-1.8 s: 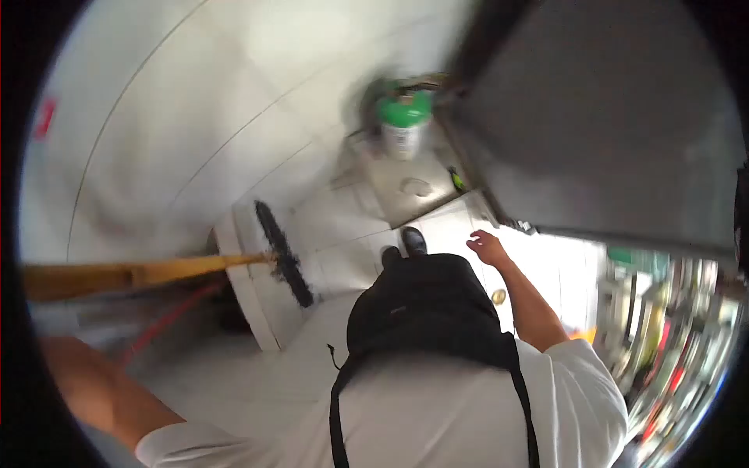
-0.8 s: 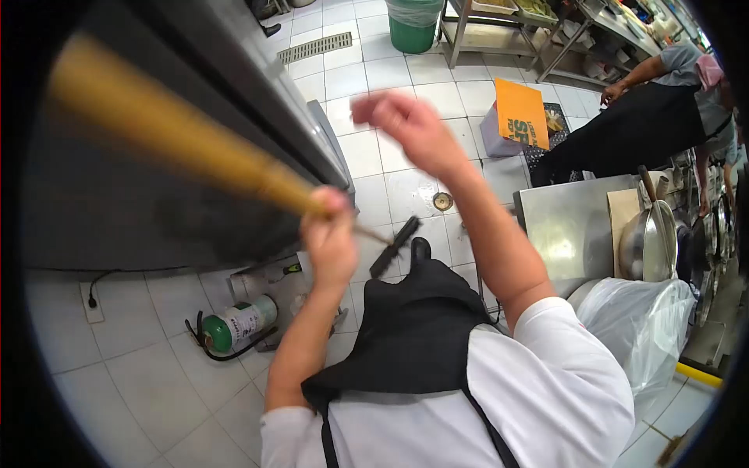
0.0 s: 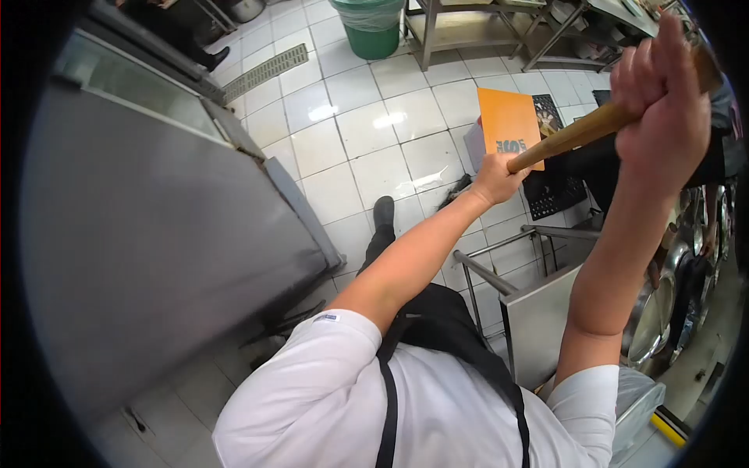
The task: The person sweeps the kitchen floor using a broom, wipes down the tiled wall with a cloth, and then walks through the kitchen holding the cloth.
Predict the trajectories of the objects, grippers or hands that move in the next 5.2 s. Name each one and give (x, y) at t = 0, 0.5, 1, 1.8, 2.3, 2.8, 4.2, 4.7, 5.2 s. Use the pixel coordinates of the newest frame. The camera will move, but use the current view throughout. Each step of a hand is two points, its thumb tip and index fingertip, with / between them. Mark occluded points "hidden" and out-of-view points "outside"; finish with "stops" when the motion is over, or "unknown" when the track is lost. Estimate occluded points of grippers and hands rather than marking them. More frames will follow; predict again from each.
broom with wooden handle and black bristles: (523, 159) (428, 43) (386, 26) outside outside outside outside outside outside
left hand: (534, 165)/(520, 172) (462, 78)/(452, 87) (403, 56)/(392, 61) (453, 12)/(447, 15) outside outside outside (381, 4)/(373, 8) (314, 21)/(308, 22)
right hand: (668, 35)/(655, 68) outside outside outside outside outside unknown

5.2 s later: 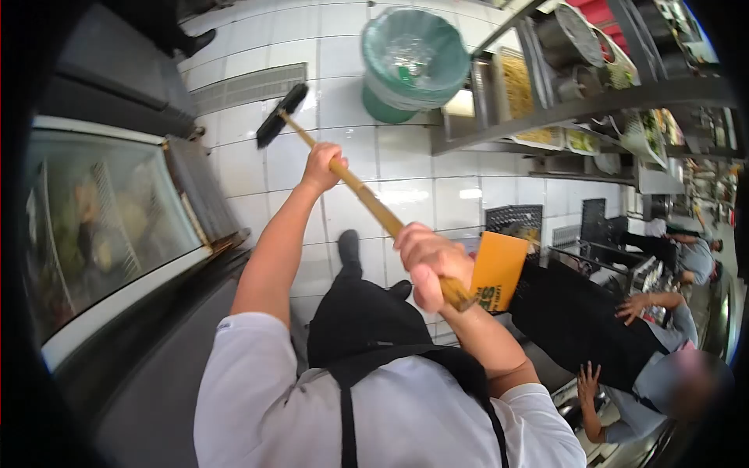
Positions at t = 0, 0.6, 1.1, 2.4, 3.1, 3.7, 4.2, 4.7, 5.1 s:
broom with wooden handle and black bristles: (344, 173) (271, 255) (165, 226) (286, 260) (256, 108) (463, 274) (554, 347) (549, 276) (570, 236)
left hand: (344, 160)/(334, 161) (333, 221)/(326, 236) (223, 182)/(229, 202) (335, 213)/(320, 235) (263, 118)/(257, 126) (440, 246)/(420, 250) (542, 316)/(533, 303) (539, 241)/(532, 233) (555, 223)/(553, 216)

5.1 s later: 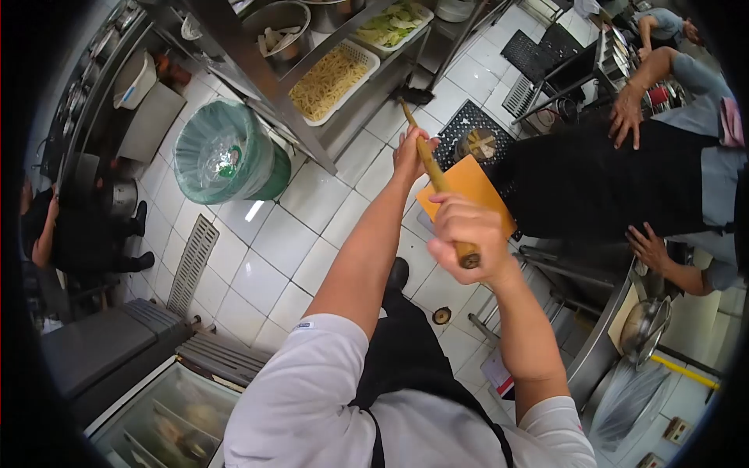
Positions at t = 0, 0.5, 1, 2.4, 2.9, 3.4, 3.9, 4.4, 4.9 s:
broom with wooden handle and black bristles: (427, 158) (380, 176) (308, 315) (304, 373) (251, 373) (253, 352) (286, 460) (247, 452) (212, 438)
left hand: (435, 140)/(425, 137) (420, 163)/(409, 165) (364, 284)/(357, 281) (381, 320)/(373, 319) (314, 325)/(304, 326) (278, 314)/(271, 317) (325, 387)/(312, 395) (267, 393)/(268, 400) (217, 384)/(221, 393)
right hand: (437, 240)/(453, 243) (561, 144)/(517, 210) outside outside outside (299, 444)/(311, 434) unknown

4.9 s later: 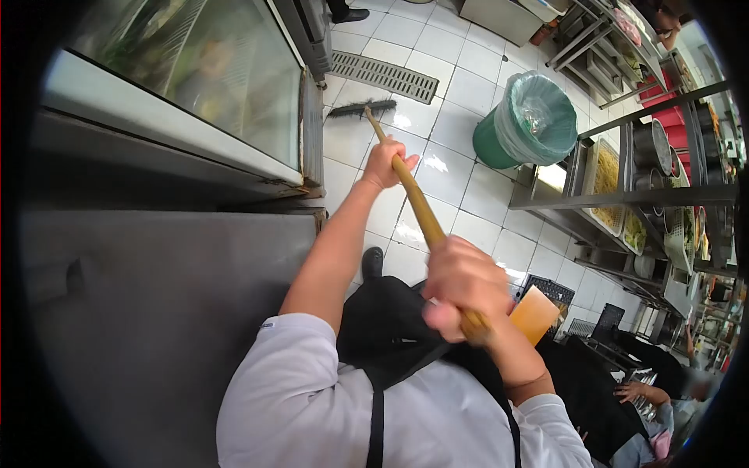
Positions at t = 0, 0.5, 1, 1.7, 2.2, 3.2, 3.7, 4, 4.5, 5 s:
broom with wooden handle and black bristles: (403, 172) (375, 206) (453, 217) (541, 222) (559, 149) (534, 71) (482, 23) outside (393, 16) outside
left hand: (416, 159)/(397, 163) (382, 185)/(378, 189) (456, 201)/(434, 212) (528, 229)/(514, 228) (532, 161)/(523, 160) (522, 98)/(513, 98) (481, 74)/(467, 73) (463, 35)/(453, 38) (398, 59)/(393, 70) (391, 12)/(388, 22)
right hand: (415, 312)/(446, 298) (366, 326)/(402, 325) (548, 382)/(553, 357) (654, 298)/(639, 300) (648, 189)/(642, 204) (615, 75)/(611, 91) outside outside outside outside

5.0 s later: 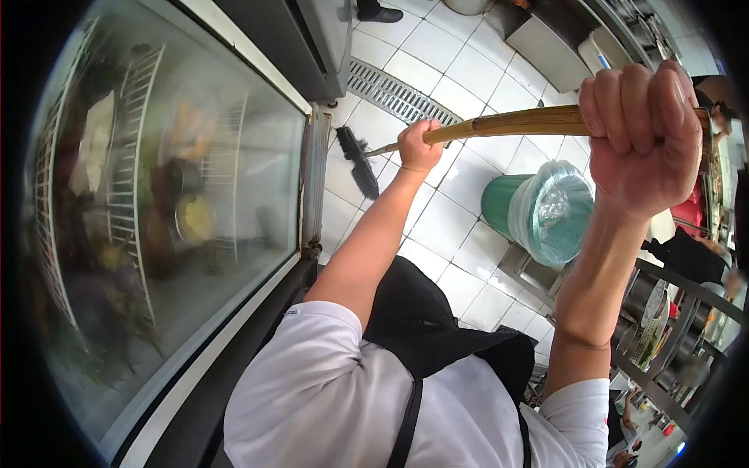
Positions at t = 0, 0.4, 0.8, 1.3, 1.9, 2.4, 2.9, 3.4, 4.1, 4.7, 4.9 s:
broom with wooden handle and black bristles: (440, 136) (499, 123) (517, 161) (615, 222) (630, 144) (645, 122) (626, 144) (635, 274) (580, 332) (587, 284) (588, 334)
left hand: (438, 122)/(429, 137) (490, 112)/(478, 125) (494, 147)/(484, 163) (600, 213)/(581, 218) (609, 154)/(599, 149) (603, 146)/(591, 141) (578, 180)/(566, 166) (549, 301)/(544, 277) (527, 328)/(523, 314) (525, 275)/(520, 261) (524, 325)/(519, 309)

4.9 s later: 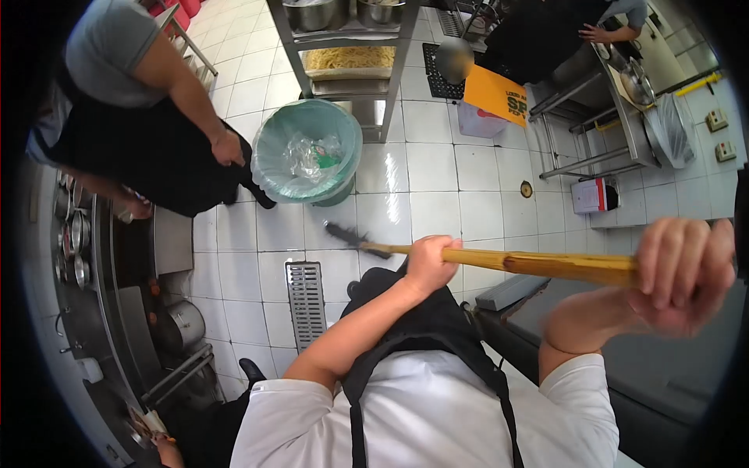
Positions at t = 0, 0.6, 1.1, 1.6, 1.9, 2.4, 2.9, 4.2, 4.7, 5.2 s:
broom with wooden handle and black bristles: (456, 255) (507, 139) (468, 196) (471, 230) (459, 203) (564, 158) (505, 117) (556, 215) (568, 193) (556, 244)
left hand: (461, 240)/(447, 254) (498, 146)/(486, 151) (458, 208)/(450, 213) (466, 224)/(453, 238) (452, 196)/(439, 212) (542, 171)/(529, 179) (494, 129)/(482, 131) (534, 253)/(522, 251) (558, 213)/(553, 208) (534, 264)/(533, 259)
right hand: (726, 271)/(703, 280) (593, 120)/(591, 135) (618, 111)/(613, 129) (727, 211)/(701, 210) (644, 158)/(633, 179) (722, 211)/(708, 211) (561, 128)/(565, 138) (676, 228)/(668, 235) (621, 233)/(617, 237) (644, 294)/(632, 303)

